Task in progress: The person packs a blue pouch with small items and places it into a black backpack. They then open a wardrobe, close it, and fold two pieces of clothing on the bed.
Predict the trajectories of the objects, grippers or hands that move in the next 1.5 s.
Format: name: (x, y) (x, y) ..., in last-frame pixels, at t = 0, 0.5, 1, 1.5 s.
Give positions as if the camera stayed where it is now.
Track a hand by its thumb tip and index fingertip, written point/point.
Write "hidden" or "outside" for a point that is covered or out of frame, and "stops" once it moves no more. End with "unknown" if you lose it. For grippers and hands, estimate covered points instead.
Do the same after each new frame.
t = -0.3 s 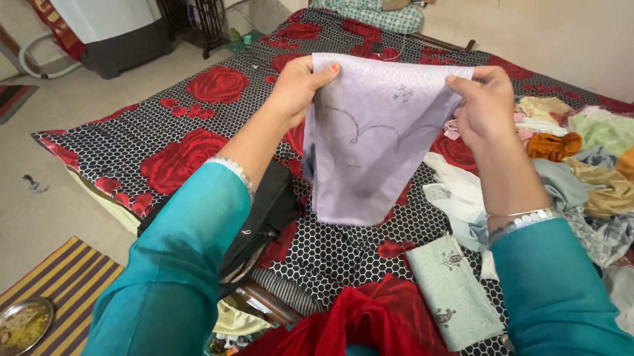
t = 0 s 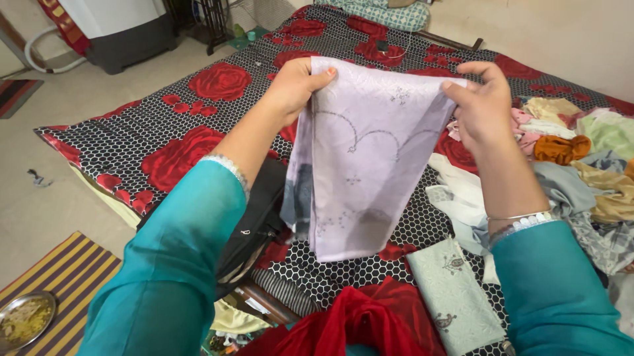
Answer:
lavender embroidered garment: (367, 153) (369, 139) (362, 141) (343, 151)
left hand: (335, 72)/(342, 74) (328, 72)/(304, 57) (330, 80)/(326, 58) (308, 79)/(301, 71)
right hand: (446, 86)/(464, 68) (437, 92)/(444, 78) (424, 102)/(435, 74) (394, 113)/(407, 106)

